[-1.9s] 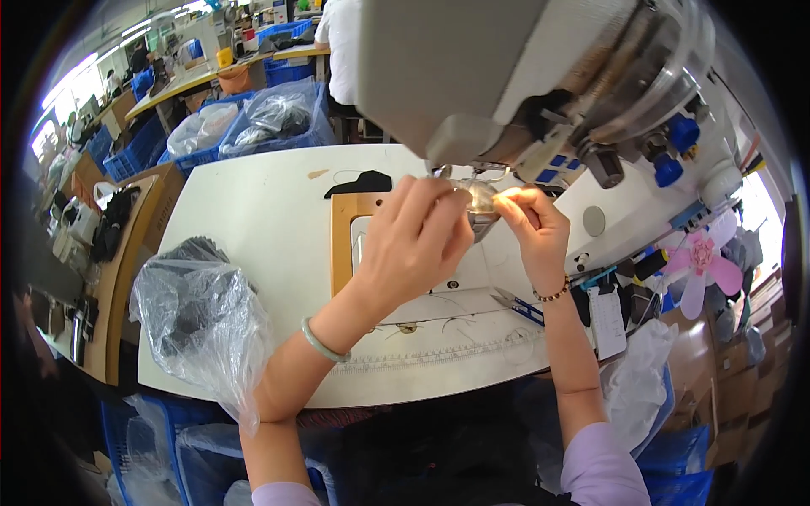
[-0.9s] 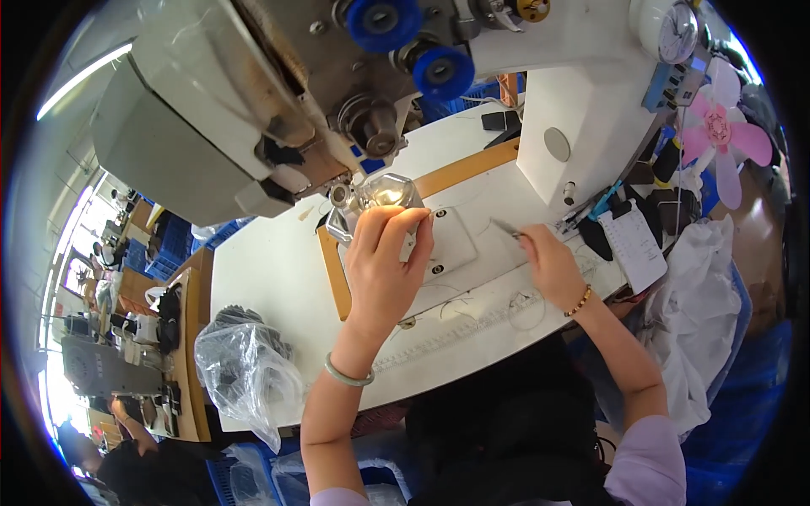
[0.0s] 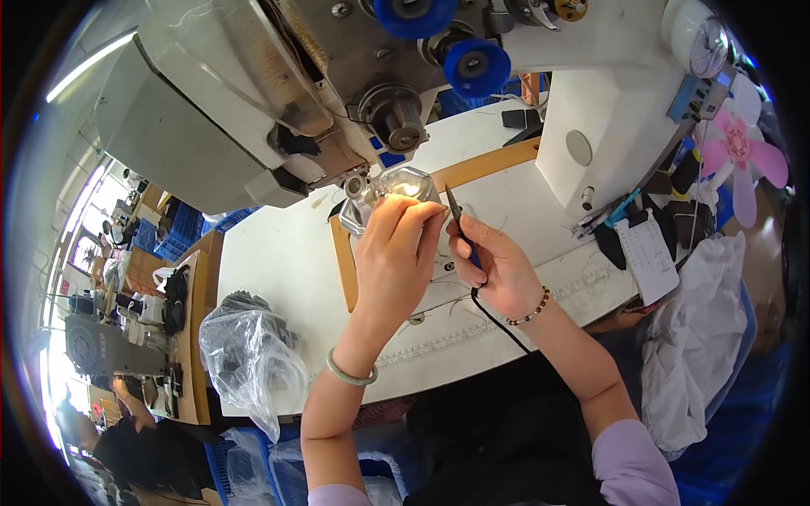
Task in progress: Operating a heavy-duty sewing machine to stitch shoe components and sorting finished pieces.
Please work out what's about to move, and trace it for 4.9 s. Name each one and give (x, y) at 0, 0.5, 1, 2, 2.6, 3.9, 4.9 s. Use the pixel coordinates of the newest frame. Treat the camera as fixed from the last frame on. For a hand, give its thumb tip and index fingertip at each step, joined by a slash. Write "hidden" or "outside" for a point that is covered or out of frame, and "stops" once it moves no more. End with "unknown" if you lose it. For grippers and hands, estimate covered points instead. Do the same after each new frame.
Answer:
blue thread snips: (464, 237) (513, 270) (512, 277) stops
thin sewing thread: (449, 209) (453, 213) (420, 242) hidden hidden hidden (387, 192)
left hand: (440, 220)/(433, 213) (439, 229)/(442, 212) (416, 250)/(410, 231) (346, 298)/(340, 282) (374, 364)/(365, 350) (371, 375)/(371, 368) (375, 222)/(370, 202)
right hand: (471, 217)/(448, 231) (513, 270)/(516, 243) (426, 236)/(386, 209) (403, 222)/(428, 232) (397, 252)/(439, 248) (456, 244)/(473, 242) (420, 181)/(411, 171)

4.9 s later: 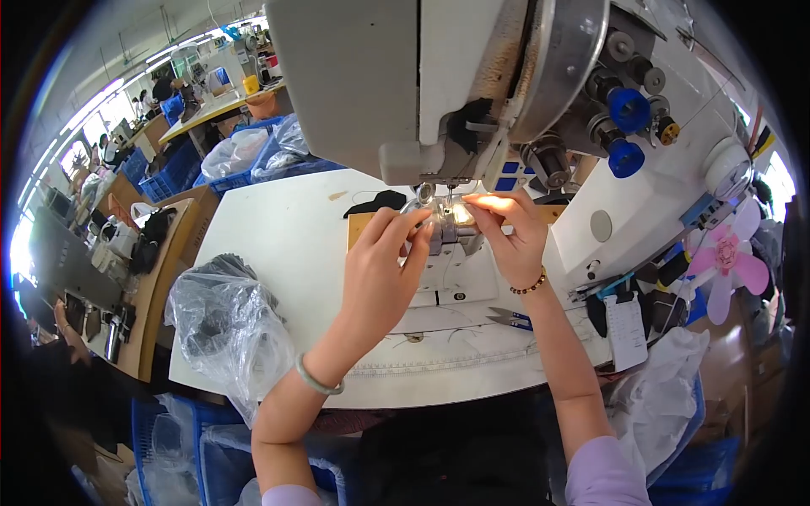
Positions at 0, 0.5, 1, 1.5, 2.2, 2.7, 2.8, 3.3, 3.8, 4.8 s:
blue thread snips: (514, 320) (514, 320) (514, 320) (514, 320) (514, 320) (514, 320) (514, 320) (514, 320) (530, 314) (564, 299)
thin sewing thread: (445, 209) (450, 198) (458, 194) (459, 194) (456, 194) (454, 196) (453, 195) (434, 221) (473, 308) (468, 273)
left hand: (429, 232)/(431, 212) (437, 214)/(438, 193) (441, 212)/(442, 195) (441, 214)/(442, 200) (445, 205)/(442, 193) (442, 209)/(435, 206) (437, 209)/(432, 204) (396, 225)/(405, 225) (449, 289)/(481, 268) (458, 279)/(456, 279)
right hand: (473, 210)/(471, 199) (468, 210)/(467, 197) (474, 203)/(469, 190) (477, 201)/(474, 189) (470, 203)/(467, 192) (468, 205)/(463, 192) (468, 207)/(465, 189) (452, 222)/(460, 213) (475, 308)/(476, 299) (545, 310)/(550, 296)

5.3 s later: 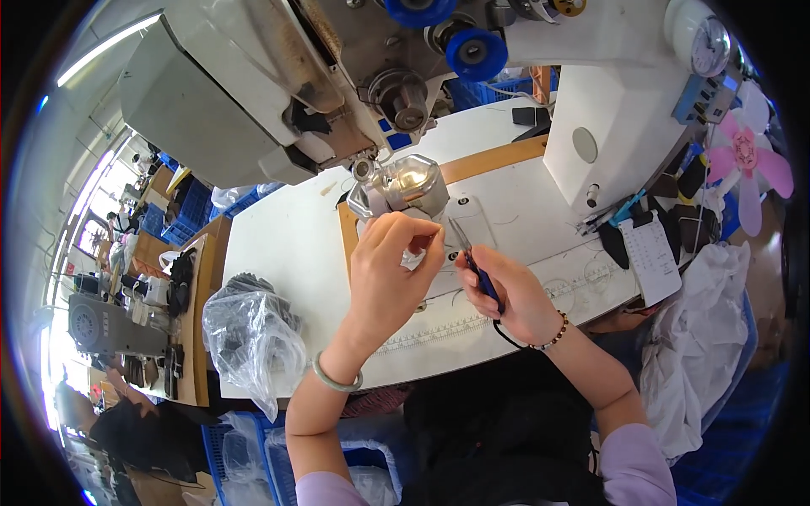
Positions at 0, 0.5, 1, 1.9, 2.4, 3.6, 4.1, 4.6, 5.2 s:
blue thread snips: (477, 267) (477, 258) (488, 243) hidden hidden (481, 289) stops
thin sewing thread: (444, 228) (453, 236) (386, 182) hidden hidden (391, 179) (400, 171) (402, 167) (401, 163)
left hand: (438, 239)/(432, 237) (443, 246)/(441, 241) (379, 196)/(374, 190) (367, 311)/(375, 295) (330, 315)/(338, 293) (389, 193)/(385, 184) (388, 188)/(384, 174) (390, 187)/(383, 177) (389, 178)/(382, 170)
right hand: (481, 245)/(458, 270) (481, 236)/(463, 260) (466, 258)/(479, 256) (483, 266)/(496, 261) (486, 262)/(500, 260) (476, 241)/(477, 228) (426, 174)/(428, 165) (425, 169)/(426, 161) (424, 165)/(425, 156)

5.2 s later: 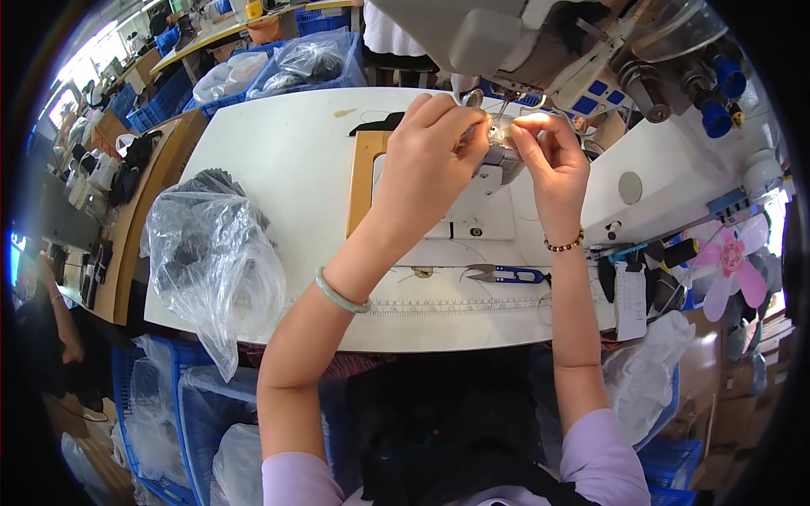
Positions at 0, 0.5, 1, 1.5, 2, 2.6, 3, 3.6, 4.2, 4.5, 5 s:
blue thread snips: (509, 275) (509, 275) (509, 275) (509, 275) (509, 275) (509, 275) (509, 275) (509, 275) (497, 275) (567, 229) (540, 196)
thin sewing thread: (496, 119) (500, 117) (498, 117) (516, 133) (502, 193) (484, 192) (467, 214) (482, 173) (479, 176) (476, 183) (478, 184)
left hand: (482, 127)/(484, 115) (483, 128)/(485, 117) (486, 129)/(486, 116) (479, 128)/(487, 108) (444, 94)/(435, 66) (434, 110)/(446, 105) (433, 202)/(442, 203) (477, 176)/(461, 180) (473, 181)/(468, 185) (473, 189)/(471, 189) (474, 194)/(466, 184)
right hand: (512, 133)/(516, 126) (513, 132)/(516, 122) (505, 129)/(507, 118) (523, 142)/(528, 139) (510, 215)/(512, 217) (499, 208)/(495, 214) (501, 215)/(495, 216) (476, 244)/(471, 223) (507, 286)/(504, 274) (568, 236)/(563, 223) (525, 192)/(520, 197)

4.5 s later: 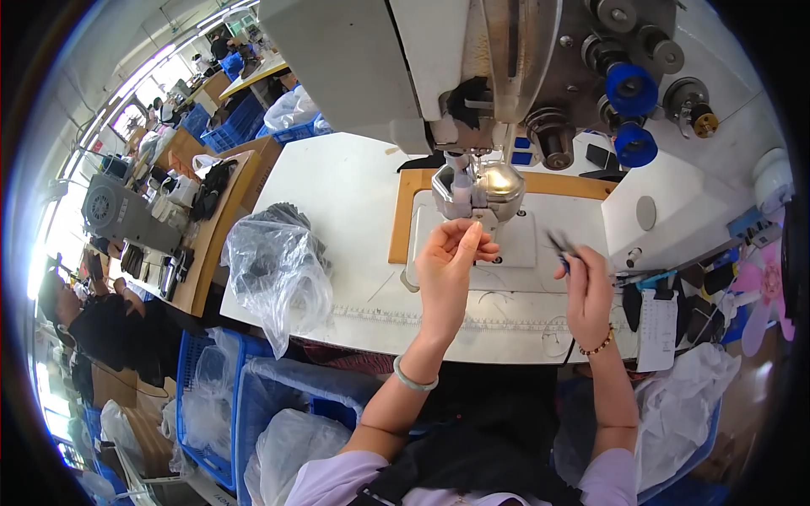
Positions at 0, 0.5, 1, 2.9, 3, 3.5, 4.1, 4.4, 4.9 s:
blue thread snips: (566, 259) (530, 231) (524, 233) (613, 330) stops
clear plastic bag of black pieces: (277, 269) (277, 269) (277, 269) (277, 269) (277, 269) (277, 269) (266, 259) (283, 250) (280, 263)
left hand: (474, 227)/(477, 225) (476, 230)/(475, 220) (479, 230)/(480, 222) (366, 380)/(369, 370) (382, 387)/(386, 369) (385, 412)/(388, 396) (255, 297)/(236, 272) (262, 288)/(257, 266) (256, 305)/(258, 288)
right hand: (571, 266)/(567, 253) (519, 227)/(523, 230) (511, 230)/(515, 233) (426, 324)/(442, 288) (367, 357)/(369, 324) (358, 406)/(344, 393) (304, 310)/(300, 297) (321, 290)/(307, 253) (333, 335)/(312, 324)

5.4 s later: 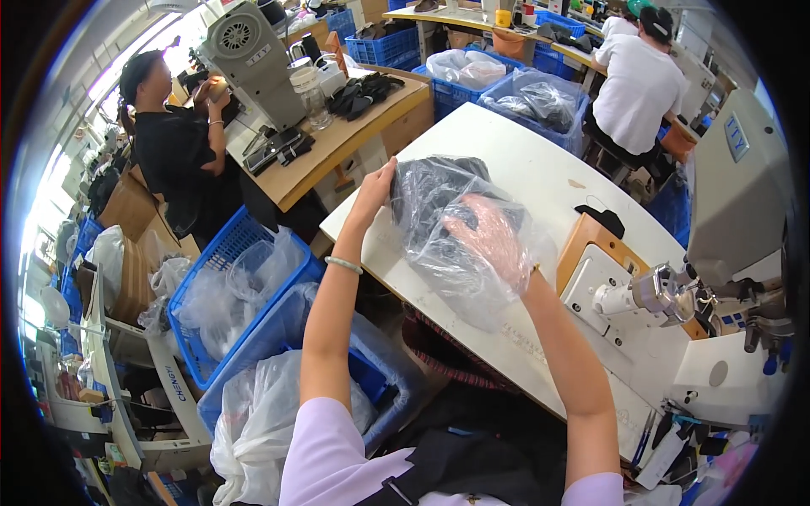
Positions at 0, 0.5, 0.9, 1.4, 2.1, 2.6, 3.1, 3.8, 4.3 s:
clear plastic bag of black pieces: (462, 230) (480, 207) (506, 206) (473, 215) (510, 149) (496, 151) (410, 232) (457, 225) (436, 221)
tied bundle of black shoe pieces: hidden hidden hidden (516, 241) (545, 204) (536, 219) (502, 204) (559, 240) (561, 236)
left hand: (393, 159)/(402, 176) (445, 103)/(438, 122) (525, 158)/(489, 171) (481, 150)/(460, 163) (480, 20)/(497, 45) (431, 20)/(480, 16) (377, 186)/(371, 185) (361, 131)/(376, 158) (404, 186)/(389, 213)
right hand: (455, 223)/(461, 200) (498, 243)/(511, 184) (522, 241)/(548, 209) (491, 257)/(531, 211) (547, 239)/(543, 222) (553, 233)/(553, 221) (532, 147)/(519, 139) (544, 239)/(544, 214) (477, 216)/(480, 204)

